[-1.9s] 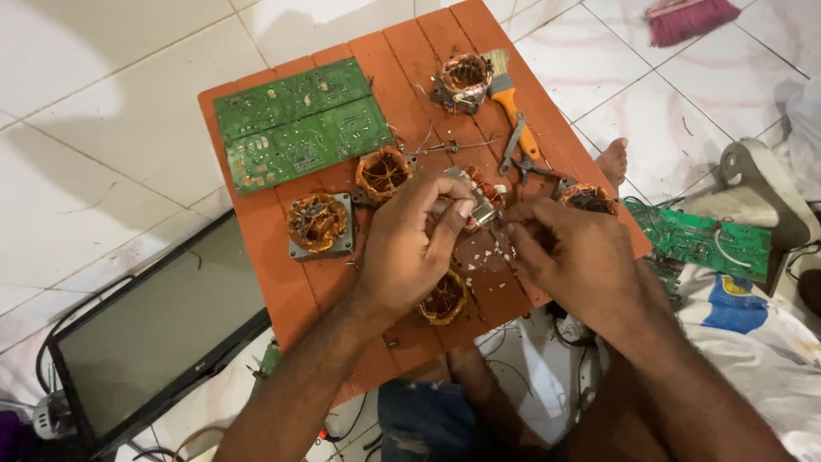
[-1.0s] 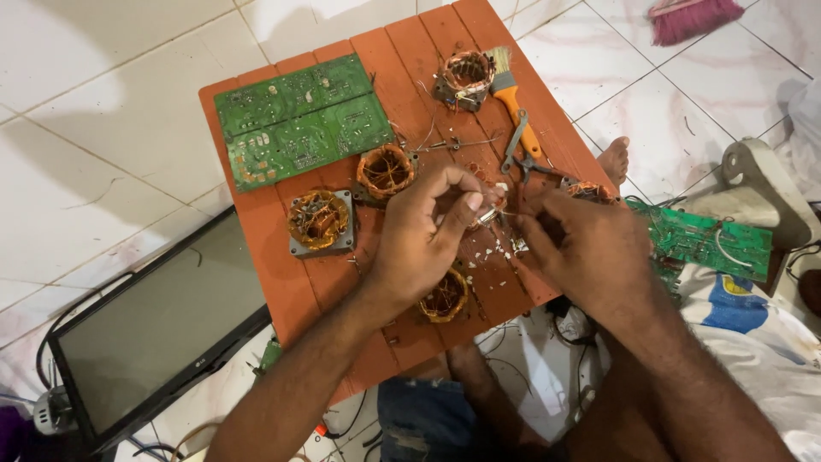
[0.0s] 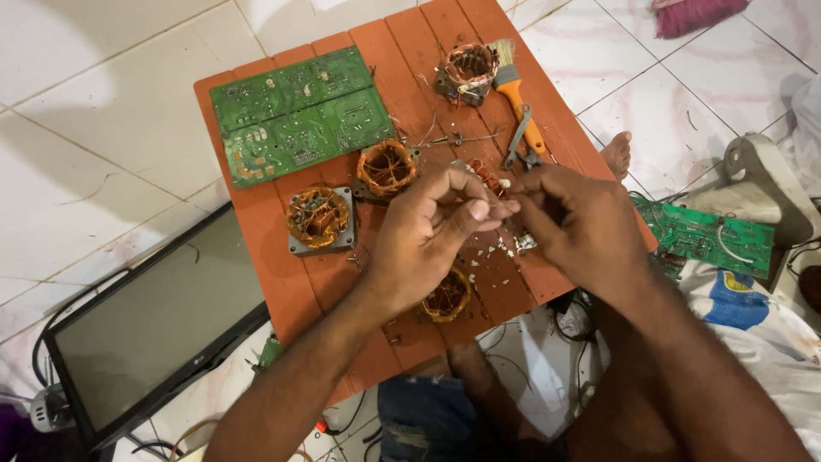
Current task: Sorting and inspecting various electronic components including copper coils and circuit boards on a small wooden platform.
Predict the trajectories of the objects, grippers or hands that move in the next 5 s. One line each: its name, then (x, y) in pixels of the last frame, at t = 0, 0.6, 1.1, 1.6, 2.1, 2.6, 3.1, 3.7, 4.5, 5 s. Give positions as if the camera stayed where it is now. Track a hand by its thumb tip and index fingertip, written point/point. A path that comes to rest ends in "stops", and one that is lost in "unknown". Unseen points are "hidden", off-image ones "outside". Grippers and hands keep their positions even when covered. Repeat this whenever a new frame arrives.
left hand: (485, 207)/(490, 202) (467, 196)/(475, 188) (469, 193)/(475, 185) (469, 192)/(475, 184) (454, 180)/(462, 173) (445, 172)/(452, 168) (468, 196)/(472, 192) (474, 205)/(472, 193) (481, 225)/(485, 191) (471, 218)/(474, 159)
right hand: (525, 203)/(516, 198) (506, 184)/(513, 180) (507, 195)/(506, 183) (498, 202)/(492, 188) (493, 201)/(485, 203) (502, 213)/(501, 191) (501, 197)/(496, 180) (503, 219)/(500, 211) (520, 206)/(511, 197) (509, 235)/(501, 228)

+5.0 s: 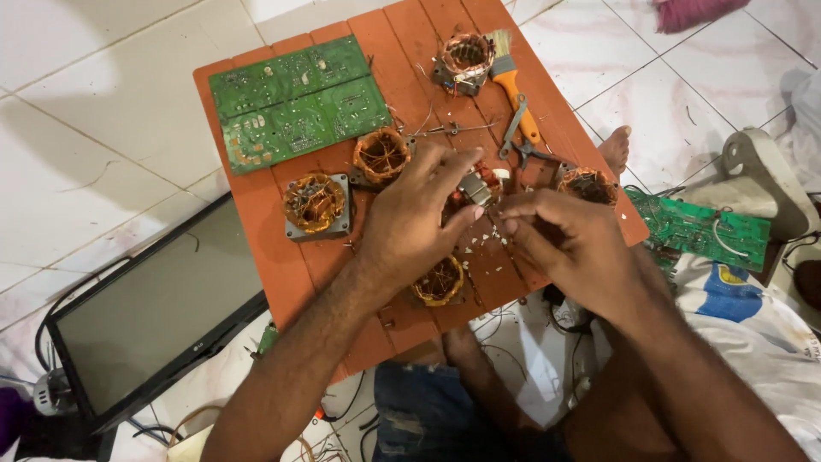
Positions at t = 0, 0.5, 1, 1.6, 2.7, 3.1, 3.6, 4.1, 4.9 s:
grey stator with reddish copper windings: (470, 187) (474, 188) (475, 187) (480, 190) (483, 188) stops
left hand: (471, 210)/(475, 151) (474, 210)/(475, 167) (485, 204)/(491, 159) (498, 207)/(490, 166) (491, 215)/(491, 215) (481, 207)/(489, 190) (479, 207)/(482, 197) (478, 207)/(484, 194) (494, 219)/(499, 206)
right hand: (509, 227)/(501, 220) (505, 251)/(492, 244) (510, 245)/(498, 235) (507, 226)/(498, 228) (509, 227)/(512, 217) (519, 222)/(518, 220) (508, 221)/(507, 220) (509, 226)/(507, 220) (516, 227)/(513, 228)

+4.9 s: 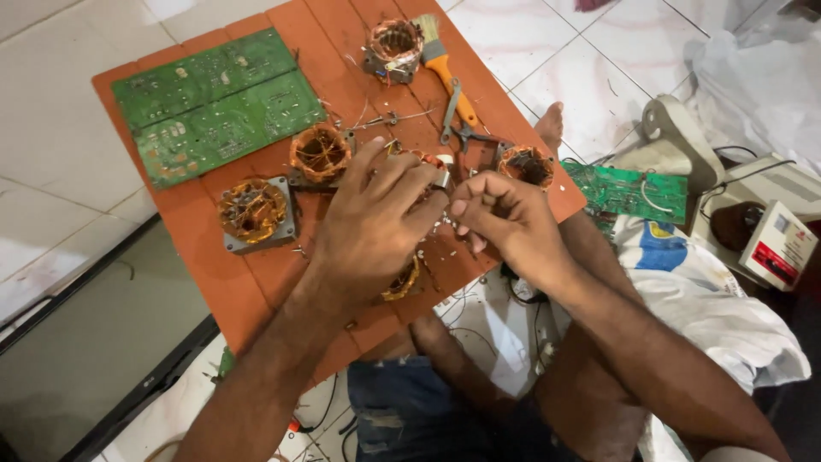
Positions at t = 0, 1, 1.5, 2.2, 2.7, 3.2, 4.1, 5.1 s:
grey stator with reddish copper windings: (423, 176) (416, 177) (421, 177) (424, 177) (423, 177) (419, 201) (421, 185) (420, 181)
left hand: (433, 206)/(437, 192) (417, 194)/(417, 179) (417, 191)/(420, 182) (416, 189)/(425, 183) (415, 194)/(421, 196) (441, 231)/(434, 230) (411, 203)/(441, 171) (417, 205)/(400, 141)
right hand: (457, 211)/(455, 212) (456, 209)/(457, 209) (449, 210)/(447, 207) (445, 212)/(446, 208) (445, 212)/(446, 206) (441, 232)/(433, 231) (448, 224)/(441, 237) (451, 228)/(430, 221)

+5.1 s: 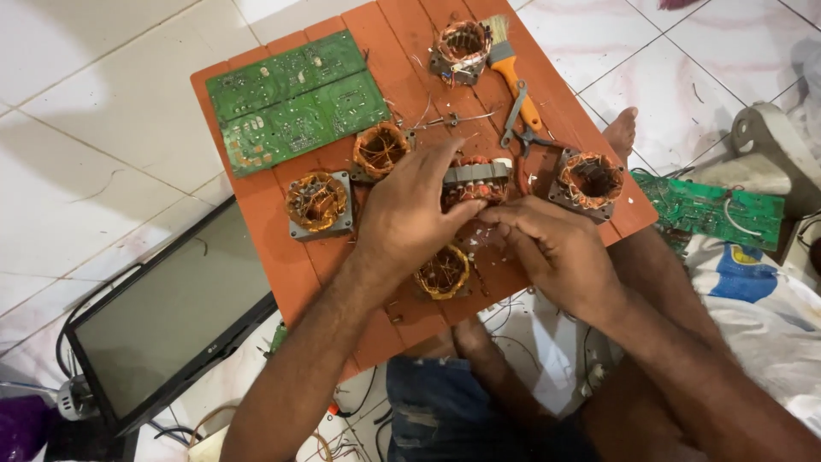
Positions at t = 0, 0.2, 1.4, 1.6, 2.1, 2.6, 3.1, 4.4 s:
grey stator with reddish copper windings: (476, 181) (478, 181) (463, 149) (460, 148) (462, 154) (468, 160) (465, 158) (461, 160)
left hand: (471, 204)/(459, 140) (471, 211)/(462, 138) (463, 173)/(469, 108) (466, 174)/(465, 113) (470, 182)/(468, 119) (471, 190)/(470, 144) (472, 171)/(466, 168) (467, 163)/(463, 141)
right hand: (503, 229)/(483, 221) (499, 233)/(486, 228) (473, 165)/(455, 162) (471, 162)/(459, 156) (478, 167)/(460, 150) (498, 160)/(489, 141) (479, 180)/(474, 164) (492, 161)/(490, 149)

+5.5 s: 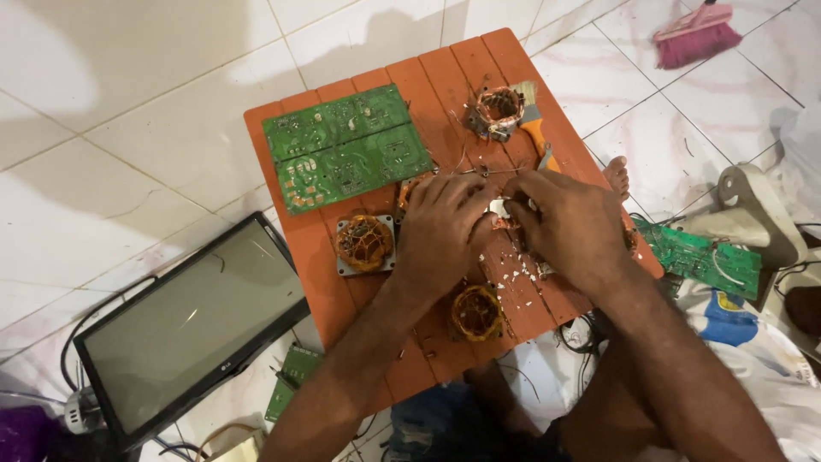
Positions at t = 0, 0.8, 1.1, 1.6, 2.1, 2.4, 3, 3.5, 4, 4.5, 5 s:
left hand: (499, 212)/(493, 191) (496, 207)/(493, 183) (495, 209)/(493, 187) (501, 202)/(497, 199) (498, 202)/(491, 203) (499, 208)/(492, 211) (523, 230)/(508, 229) (522, 224)/(522, 205) (520, 228)/(525, 211) (510, 222)/(511, 212) (505, 222)/(509, 211)
right hand: (516, 208)/(517, 197) (508, 215)/(508, 204) (515, 215)/(507, 205) (518, 212)/(502, 206) (508, 215)/(511, 190) (508, 229)/(513, 179) (503, 233)/(510, 191) (683, 217)/(686, 207) (585, 351)/(584, 345) (516, 356)/(525, 347) (510, 349)/(526, 347)

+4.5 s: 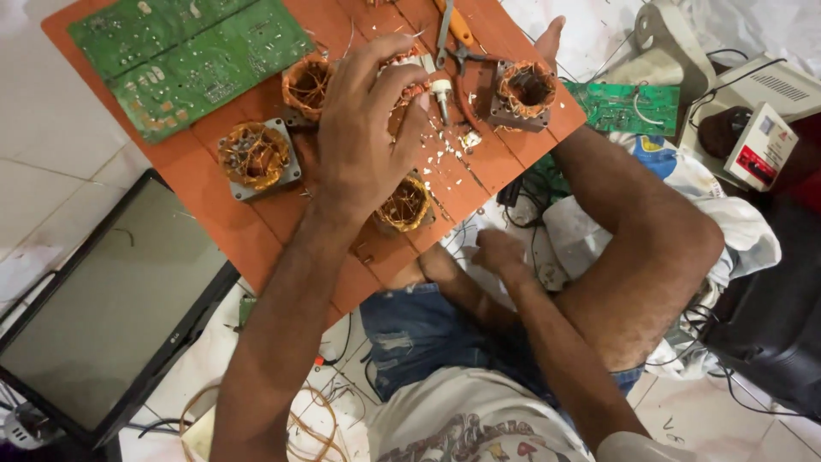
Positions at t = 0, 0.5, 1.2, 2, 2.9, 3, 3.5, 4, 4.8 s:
grey stator with reddish copper windings: (404, 82) (404, 84) (409, 75) (399, 74) (415, 75) (422, 75) (459, 93) (453, 99) (444, 91)
dark square stator with hollow copper coil: (523, 94) (523, 94) (523, 94) (523, 94) (523, 94) (523, 94) (523, 94) (571, 60) (564, 43)
left hand: (423, 95)/(421, 82) (419, 99)/(419, 83) (415, 99)/(415, 80) (407, 95)/(406, 76) (407, 111)/(392, 47) (417, 112)/(401, 44) (454, 98)/(449, 63) (457, 103)/(437, 83) (426, 82)/(435, 84)
right hand: (472, 256)/(480, 245) (467, 251)/(481, 245) (473, 229)/(478, 224) (461, 237)/(471, 236) (467, 253)/(476, 263) (468, 251)/(482, 264) (565, 153)/(601, 82) (533, 118)/(574, 32) (623, 14)/(535, 48)

